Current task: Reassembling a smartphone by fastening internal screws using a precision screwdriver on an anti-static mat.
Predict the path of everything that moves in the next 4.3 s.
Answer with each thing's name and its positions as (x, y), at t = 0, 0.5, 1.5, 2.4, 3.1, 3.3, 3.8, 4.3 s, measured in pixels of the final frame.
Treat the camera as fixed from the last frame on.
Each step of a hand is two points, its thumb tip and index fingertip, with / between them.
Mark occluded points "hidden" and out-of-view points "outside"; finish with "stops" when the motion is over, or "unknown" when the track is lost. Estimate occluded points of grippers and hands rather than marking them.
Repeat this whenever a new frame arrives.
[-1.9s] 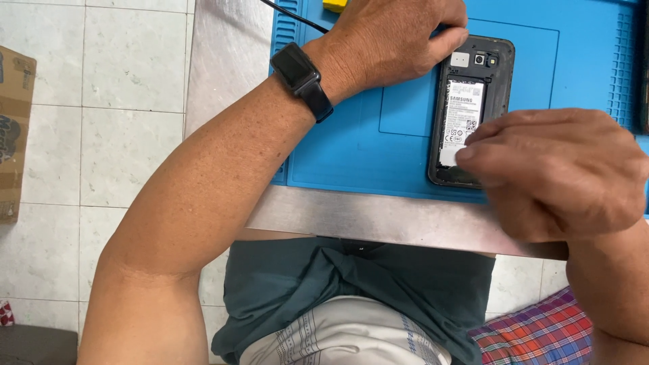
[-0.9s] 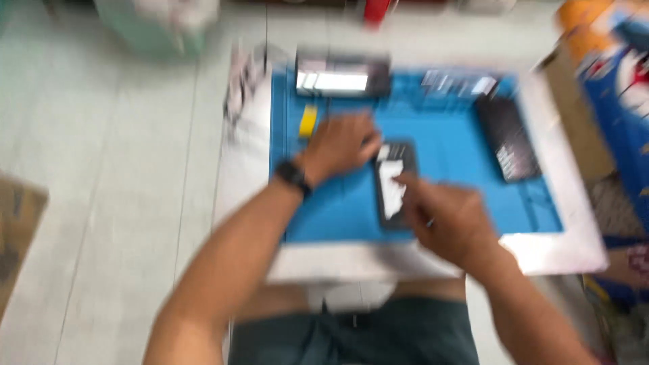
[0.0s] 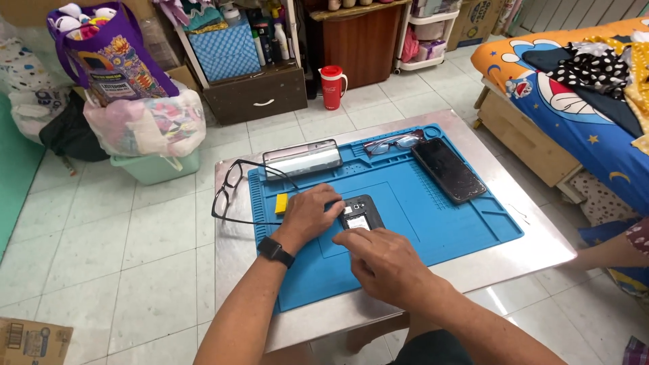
gold precision screwdriver: hidden hidden hidden (378, 244) (383, 247) (386, 247) (386, 189) (385, 149)
left hand: (343, 204)/(340, 199) (342, 203)/(339, 198) (341, 203)/(336, 203) (344, 199)/(339, 201) (347, 199)/(339, 202) (347, 199)/(338, 203) (334, 196)/(327, 208) (338, 186)/(335, 181)
right hand: (355, 250)/(337, 242) (356, 254)/(338, 243) (364, 251)/(357, 236) (378, 256)/(356, 227) (382, 246)/(367, 227) (386, 240)/(375, 225) (387, 173)/(385, 166) (380, 142)/(380, 129)

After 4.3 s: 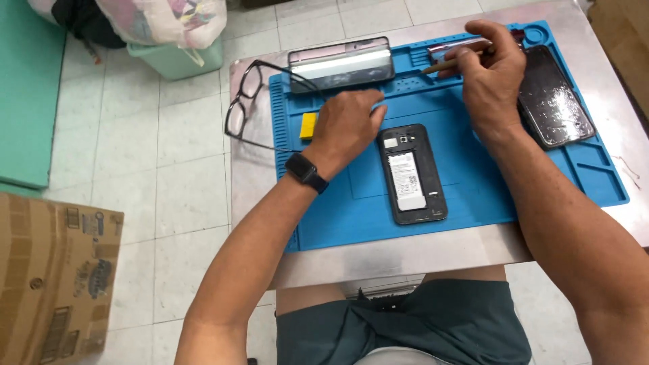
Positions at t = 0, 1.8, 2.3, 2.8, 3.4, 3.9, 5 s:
gold precision screwdriver: (464, 60) (473, 63) (470, 63) (470, 47) (464, 84) (449, 135) (452, 117)
right hand: (460, 47)/(466, 24) (482, 47)/(489, 24) (479, 49)/(485, 23) (471, 50)/(490, 9) (472, 47)/(475, 26) (418, 103)/(407, 92) (443, 79)/(429, 82)

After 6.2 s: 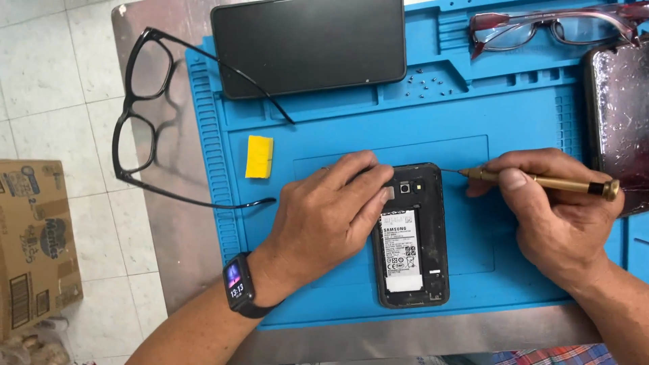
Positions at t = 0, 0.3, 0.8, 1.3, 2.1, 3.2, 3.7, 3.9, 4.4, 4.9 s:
gold precision screwdriver: (537, 180) (530, 186) (526, 181) (525, 185) (520, 181) (525, 181) (520, 183) (517, 183) (523, 178) (521, 178)
right hand: (505, 167)/(489, 168) (496, 173)/(484, 170) (493, 170)/(480, 171) (492, 173)/(479, 178) (489, 171)/(476, 175) (491, 171)/(479, 172) (486, 176)/(474, 176) (485, 173)/(475, 170) (492, 168)/(481, 168) (487, 168)/(479, 172)

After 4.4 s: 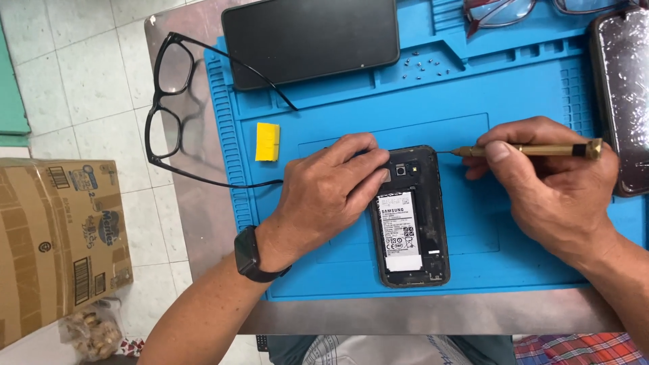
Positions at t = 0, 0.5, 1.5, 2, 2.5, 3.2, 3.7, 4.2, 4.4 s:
gold precision screwdriver: (525, 150) (523, 151) (517, 150) (521, 146) (504, 152) (509, 158) (507, 157) stops
left hand: (382, 166)/(383, 154) (383, 165)/(385, 153) (384, 169)/(385, 153) (366, 155)/(380, 139) (373, 155)/(382, 138) (372, 159)/(383, 153) stops
right hand: (492, 141)/(484, 143) (488, 142)/(482, 147) (485, 141)/(477, 146) (485, 138)/(479, 140) (472, 147)/(468, 141) (476, 152)/(469, 150) stops

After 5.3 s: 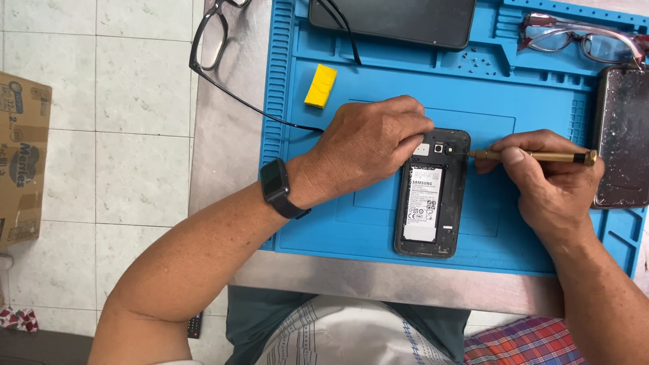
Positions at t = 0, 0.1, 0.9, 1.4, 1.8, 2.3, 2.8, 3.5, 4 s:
gold precision screwdriver: (531, 156) (532, 152) (535, 153) (551, 141) (545, 142) (550, 139) (520, 137) (521, 141) (525, 142)
left hand: (419, 134)/(427, 130) (418, 134)/(427, 129) (416, 132)/(426, 130) (415, 124)/(434, 112) (415, 125)/(431, 113) (413, 127)/(432, 119) (414, 139)/(427, 128) (411, 147)/(419, 136) (414, 147)/(422, 134)
right hand: (506, 147)/(496, 146) (506, 147)/(497, 143) (511, 143)/(500, 143) (533, 125)/(516, 136) (527, 127)/(511, 139) (530, 123)/(507, 150) (508, 128)/(487, 146) (511, 130)/(487, 146) (515, 131)/(487, 145)

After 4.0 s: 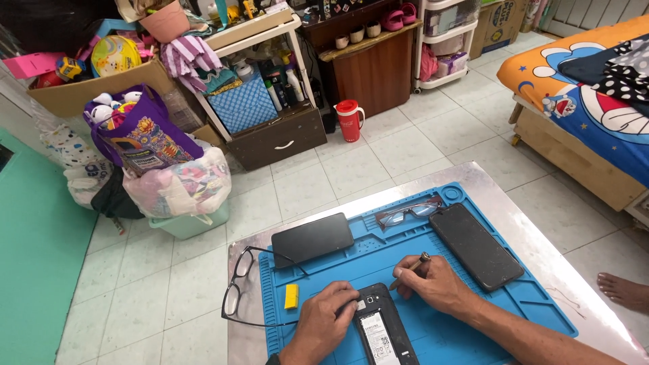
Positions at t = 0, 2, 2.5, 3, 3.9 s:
gold precision screwdriver: (409, 272) (406, 261) (408, 262) (405, 260) (401, 256)
right hand: (395, 269)/(394, 283) (392, 261)/(396, 274) (394, 263)/(395, 272) stops

